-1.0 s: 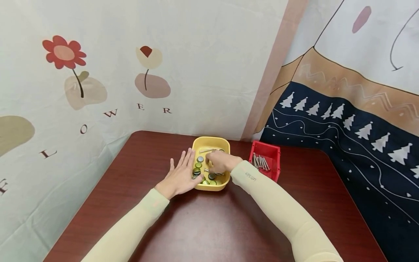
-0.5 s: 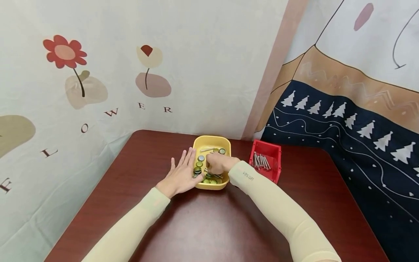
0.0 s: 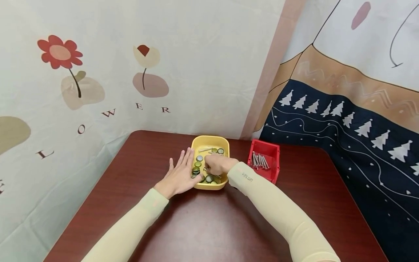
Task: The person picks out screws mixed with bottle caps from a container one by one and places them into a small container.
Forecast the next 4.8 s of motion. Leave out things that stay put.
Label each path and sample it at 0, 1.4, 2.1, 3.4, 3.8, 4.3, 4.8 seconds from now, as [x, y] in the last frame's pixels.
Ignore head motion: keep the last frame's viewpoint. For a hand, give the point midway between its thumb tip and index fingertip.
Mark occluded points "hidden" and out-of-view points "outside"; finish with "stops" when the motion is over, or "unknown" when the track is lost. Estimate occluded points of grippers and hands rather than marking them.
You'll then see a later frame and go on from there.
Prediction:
long silver screw: [208, 172] [226, 161] [248, 158] [262, 159] hidden hidden hidden
right hand: [202, 172] [214, 157] [234, 151] [253, 152] [250, 146] [231, 145] [207, 155]

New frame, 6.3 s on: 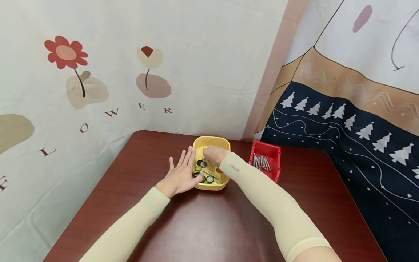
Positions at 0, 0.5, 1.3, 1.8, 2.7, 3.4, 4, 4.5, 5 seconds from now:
long silver screw: [206, 154] [209, 156] [214, 156] [218, 160] [228, 157] [244, 154] [256, 156] [260, 159] [259, 160]
right hand: [204, 161] [205, 161] [203, 153] [205, 156] [216, 154] [233, 151] [246, 149] [252, 150] [252, 152]

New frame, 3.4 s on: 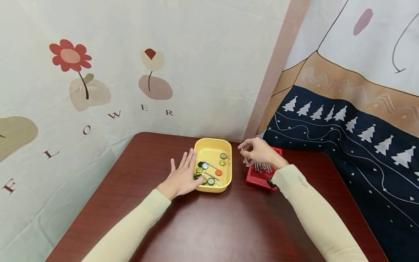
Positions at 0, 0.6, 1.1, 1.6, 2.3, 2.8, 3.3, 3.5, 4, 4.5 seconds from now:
long silver screw: [245, 156] [258, 158] [261, 161] [260, 162] hidden hidden hidden hidden hidden hidden
right hand: [234, 153] [247, 151] [253, 152] [253, 153] [249, 149] [233, 152] [214, 158] [207, 161] [199, 167] [201, 166]

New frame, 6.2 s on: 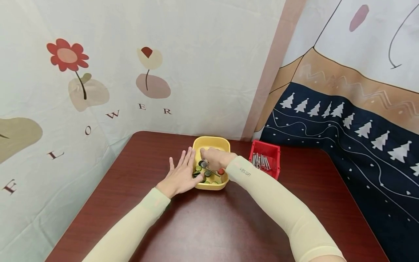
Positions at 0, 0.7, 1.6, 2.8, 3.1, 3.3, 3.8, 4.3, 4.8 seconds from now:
long silver screw: [209, 164] [212, 165] [218, 161] [244, 158] [252, 156] [254, 155] [258, 156] [258, 159] [258, 160]
right hand: [198, 162] [202, 163] [208, 162] [234, 157] [242, 155] [245, 154] [250, 154] stops

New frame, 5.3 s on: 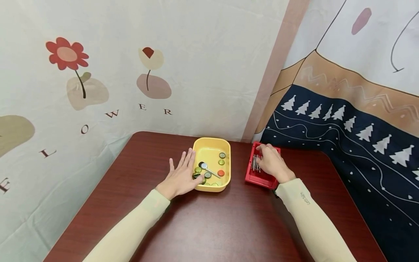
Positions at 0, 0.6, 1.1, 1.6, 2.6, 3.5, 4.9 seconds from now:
right hand: [251, 154] [236, 153] [218, 158] [206, 168] [203, 174] [202, 173] [205, 166]

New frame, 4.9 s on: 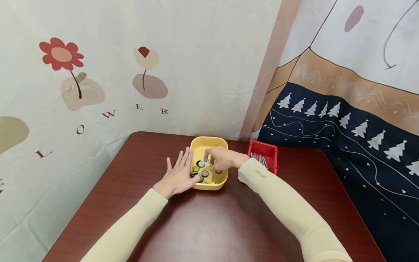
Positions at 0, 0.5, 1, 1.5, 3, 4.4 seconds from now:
long silver screw: [211, 164] [217, 161] [223, 158] [232, 156] [257, 154] [258, 159]
right hand: [202, 165] [208, 160] [213, 158] [223, 156] [249, 153] [249, 153]

